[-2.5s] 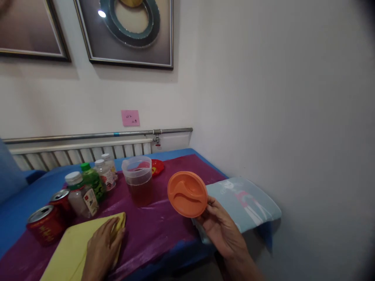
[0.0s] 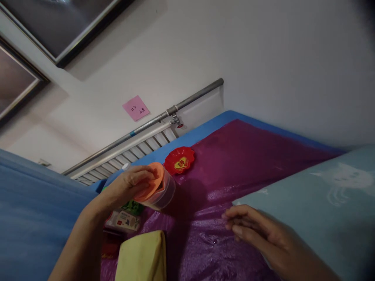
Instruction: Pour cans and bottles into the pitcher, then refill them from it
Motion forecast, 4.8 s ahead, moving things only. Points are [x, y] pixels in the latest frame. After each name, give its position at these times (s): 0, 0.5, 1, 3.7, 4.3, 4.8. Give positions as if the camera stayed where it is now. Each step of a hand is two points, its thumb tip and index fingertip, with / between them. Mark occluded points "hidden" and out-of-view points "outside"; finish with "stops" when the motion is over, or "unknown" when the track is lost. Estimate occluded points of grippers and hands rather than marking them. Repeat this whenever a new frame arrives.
clear plastic pitcher: [164, 194] [164, 194] [164, 194] [164, 194] [165, 200] [169, 202]
left hand: [149, 181]/[156, 183] [151, 184]/[156, 184] [147, 169]/[151, 158] [154, 238]/[152, 224] [140, 178]/[148, 176] [146, 183]/[151, 179]
right hand: [232, 223]/[225, 219] [226, 223]/[220, 222] [227, 225]/[222, 225] [247, 207]/[242, 187] [147, 199]/[142, 167] [160, 200]/[151, 165]

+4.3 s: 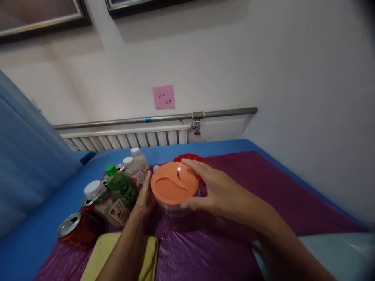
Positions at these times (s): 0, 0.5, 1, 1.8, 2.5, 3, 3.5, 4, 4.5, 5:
orange pitcher lid: [175, 183] [175, 184] [159, 175] [158, 173] [155, 176] [164, 175] [161, 176] stops
clear plastic pitcher: [178, 207] [177, 210] [164, 197] [163, 193] [159, 196] [167, 197] stops
red scalloped plate: [188, 159] [188, 159] [188, 159] [188, 159] [188, 159] [188, 159] [188, 159] [191, 167] [213, 170] [208, 200]
left hand: [153, 171]/[162, 171] [156, 178]/[161, 175] unknown
right hand: [182, 205]/[177, 164] [187, 210]/[178, 163] [176, 196]/[176, 154] [177, 189]/[174, 160] [172, 204]/[170, 163] [182, 201]/[176, 166] [199, 179]/[192, 165] [198, 176]/[198, 178] [231, 188]/[226, 188] [228, 225]/[220, 222]

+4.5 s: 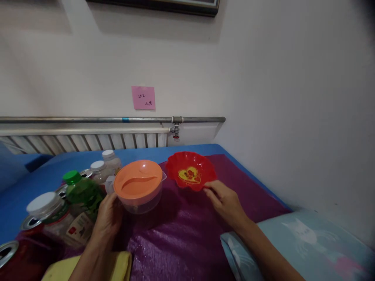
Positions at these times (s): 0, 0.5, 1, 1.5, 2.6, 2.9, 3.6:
red scalloped plate: [190, 172] [185, 200] [185, 202] [186, 206] [187, 210] stops
right hand: [205, 187]/[201, 188] [202, 222]/[195, 221] [202, 223]/[197, 226] [204, 228]/[202, 235] [205, 236]/[199, 239] [207, 235]/[198, 234] [195, 169]/[192, 169]

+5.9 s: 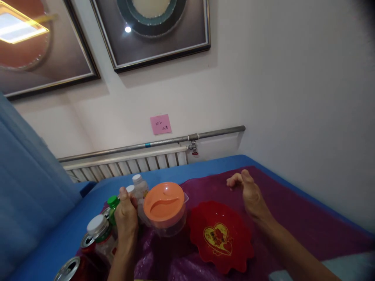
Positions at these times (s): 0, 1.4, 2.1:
clear bottle with white and green label: [107, 244] hidden [199, 261]
wide white bottle cap: [97, 225] hidden [174, 225]
right hand: [244, 169]/[231, 186] [224, 183]/[220, 193] outside/[182, 220]

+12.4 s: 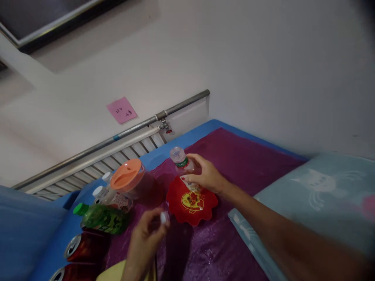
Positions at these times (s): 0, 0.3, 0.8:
clear bottle with white and green label: [187, 170] [182, 176] [183, 176]
wide white bottle cap: [165, 219] [162, 168] [166, 165]
left hand: [167, 222]/[165, 212] [165, 168]/[158, 160] [170, 165]/[165, 162]
right hand: [184, 177]/[183, 158] [183, 186]/[175, 165] [185, 183]/[177, 166]

